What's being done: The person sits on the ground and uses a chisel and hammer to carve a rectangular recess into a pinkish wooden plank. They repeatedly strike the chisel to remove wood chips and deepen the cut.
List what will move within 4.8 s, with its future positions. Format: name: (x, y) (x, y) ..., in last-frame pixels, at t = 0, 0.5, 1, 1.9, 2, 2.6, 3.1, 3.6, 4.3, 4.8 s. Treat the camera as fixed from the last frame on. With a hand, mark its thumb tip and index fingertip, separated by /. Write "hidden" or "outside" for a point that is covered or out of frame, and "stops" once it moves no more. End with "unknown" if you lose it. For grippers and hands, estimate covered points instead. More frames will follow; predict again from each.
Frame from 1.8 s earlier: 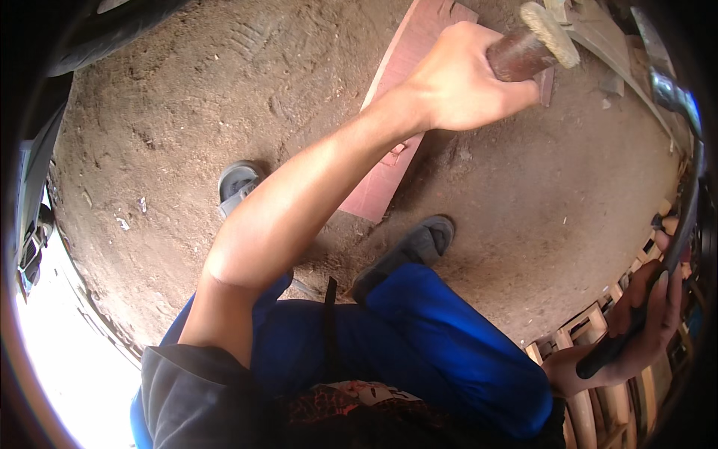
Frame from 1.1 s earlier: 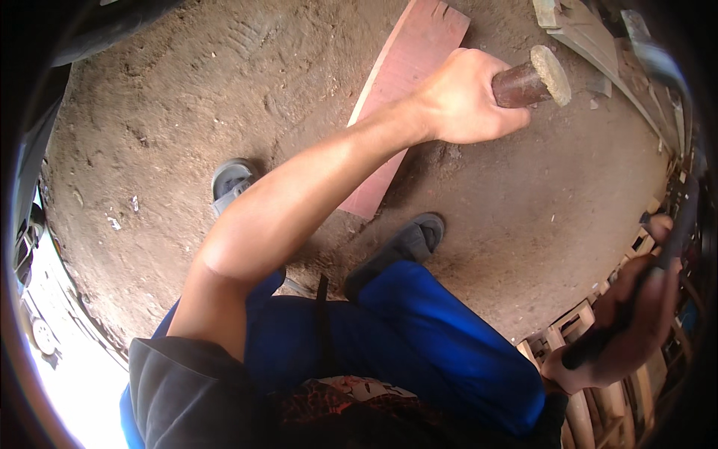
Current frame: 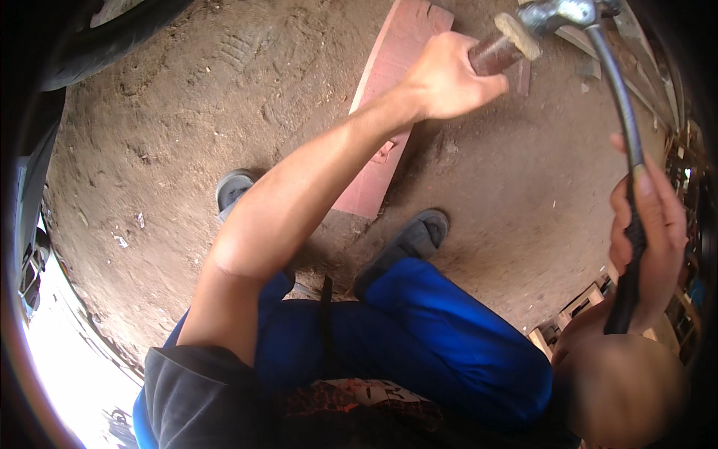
wooden-handled chisel: (485, 58) (484, 55) (481, 49) (479, 54) (482, 60) (497, 85) (394, 30) (413, 53) (430, 67) (423, 59)
ball-peen hammer with black grip: (632, 140) (650, 132) (673, 159) (656, 151) (600, 129) (574, 173) (475, 198) (462, 199) stops
left hand: (498, 84)/(474, 82) (494, 81)/(470, 81) (493, 75)/(468, 75) (491, 80)/(466, 83) (493, 82)/(469, 85) (503, 110)/(482, 109) outside/(390, 14) (437, 47)/(414, 71) (457, 75)/(439, 89) (443, 76)/(433, 85)
right hand: (642, 174)/(620, 139) (654, 152)/(638, 118) (666, 133)/(648, 99) (658, 117)/(644, 90) (617, 122)/(601, 95) (582, 168)/(558, 143) (469, 207)/(466, 197) (452, 213)/(452, 214) stops

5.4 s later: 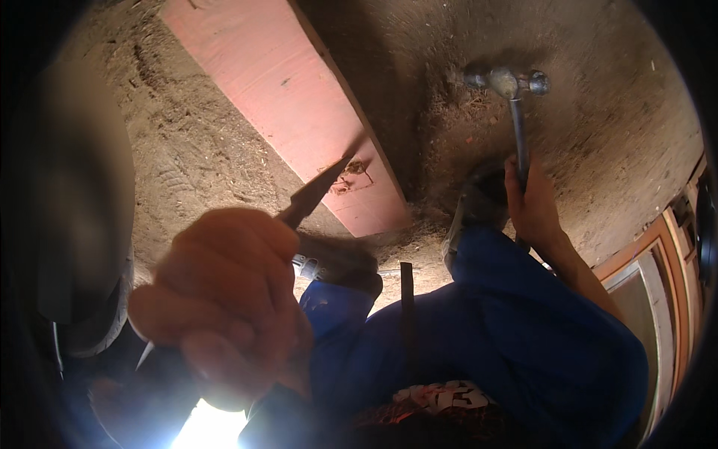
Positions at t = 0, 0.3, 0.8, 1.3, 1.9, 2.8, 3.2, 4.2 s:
wooden-handled chisel: (241, 281) (269, 267) (239, 324) (260, 210) (443, 185) (424, 76) (346, 3) (283, 34)
ball-peen hammer with black grip: (519, 137) (520, 141) (509, 140) (608, 177) outside hidden hidden hidden
left hand: (212, 338)/(214, 341) (224, 369)/(233, 374) (233, 314)/(249, 319) (325, 200)/(321, 187) (478, 240)/(441, 189) (485, 166)/(430, 112) (435, 47)/(389, 57) (368, 36)/(342, 53)
right hand: (508, 169)/(513, 163) (507, 170)/(513, 163) (495, 170)/(502, 167) (611, 217)/(602, 232) outside unknown

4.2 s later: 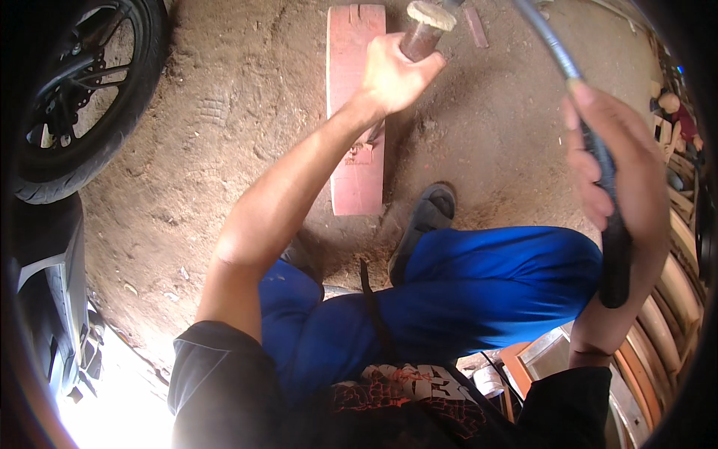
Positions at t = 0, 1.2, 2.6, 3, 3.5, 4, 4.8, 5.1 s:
wooden-handled chisel: (412, 51) (405, 56) (405, 62) (401, 58) (343, 89) (325, 117) (323, 67) (352, 74)
ball-peen hammer with black grip: (574, 84) (587, 120) (613, 175) (613, 183) (604, 188) (493, 189) (489, 184) (486, 187)
left hand: (436, 61)/(420, 66) (431, 54)/(417, 67) (433, 50)/(423, 59) (427, 44)/(417, 54) (371, 62)/(362, 67) (347, 128)/(336, 121) (370, 50)/(364, 54) (382, 32)/(370, 51)
right hand: (588, 78)/(574, 113) (572, 71)/(563, 114) (588, 52)/(586, 96) (582, 49)/(575, 81) (567, 72)/(569, 121) (503, 208)/(520, 214) (504, 209)/(515, 196) (502, 214)/(512, 200)

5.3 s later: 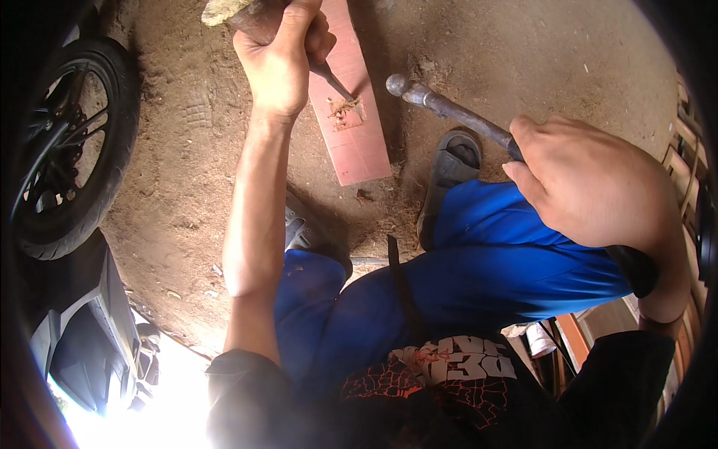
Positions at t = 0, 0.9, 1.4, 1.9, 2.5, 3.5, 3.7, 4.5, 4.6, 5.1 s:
wooden-handled chisel: (287, 40) (303, 26) (330, 4) (334, 5) (331, 8) (329, 54) (312, 33) (325, 20) (329, 20) (336, 18)
ball-peen hammer with black grip: (498, 136) (604, 18) outside outside hidden hidden hidden outside (596, 10) hidden
left hand: outside/(298, 15) outside/(326, 0) outside outside outside (345, 19)/(343, 30) outside/(319, 14) outside outside outside
right hand: (522, 174)/(535, 152) outside/(550, 10) unknown

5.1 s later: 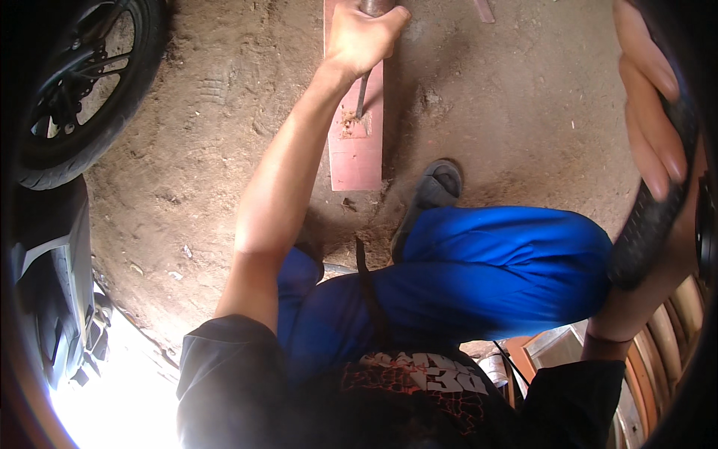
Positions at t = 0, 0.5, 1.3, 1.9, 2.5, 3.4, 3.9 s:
wooden-handled chisel: (371, 39) (368, 40) (370, 37) (367, 42) (331, 55) (334, 42) (352, 38)
ball-peen hammer with black grip: (675, 152) (630, 96) (614, 88) (560, 88) (570, 108) (573, 122) (552, 66)
left hand: (401, 10)/(389, 19) (399, 13)/(388, 26) (397, 11)/(386, 31) (393, 16)/(383, 31) (359, 24)/(349, 34) (353, 5)/(344, 20) (380, 12)/(371, 21)

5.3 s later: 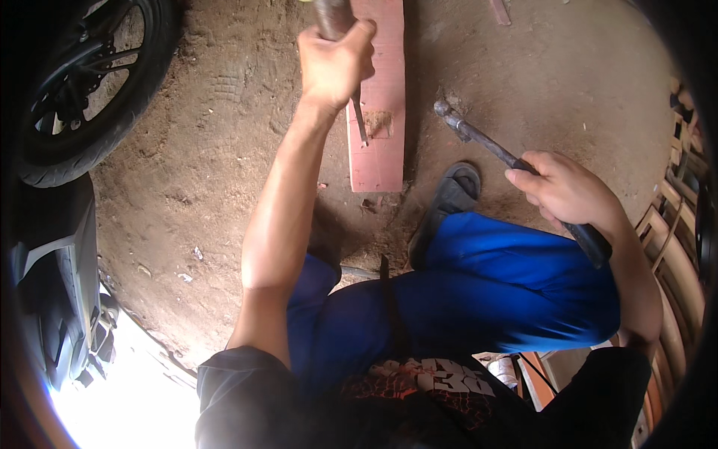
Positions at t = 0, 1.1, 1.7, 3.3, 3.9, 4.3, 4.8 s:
wooden-handled chisel: (342, 58) (330, 127) (312, 93) (351, 62) (355, 192) (388, 87) (353, 87)
ball-peen hammer with black grip: (512, 162) (517, 147) (508, 151) (502, 160) (479, 158) (472, 161) (468, 149)
pinkish wooden plank: (378, 88) (378, 88) (378, 88) (372, 82) (417, 164) (417, 164) (382, 174)
left hand: (369, 21)/(360, 39) (346, 119)/(328, 109) (342, 95)/(328, 83) (372, 86)/(331, 73) (370, 202)/(370, 192) (406, 98)/(410, 78) (371, 102)/(355, 90)
right hand: (513, 171)/(531, 189) (528, 165)/(540, 164) (505, 170)/(511, 171) (499, 181)/(500, 176) (474, 178)/(473, 174) (468, 180)/(469, 177) (467, 175)/(468, 172)

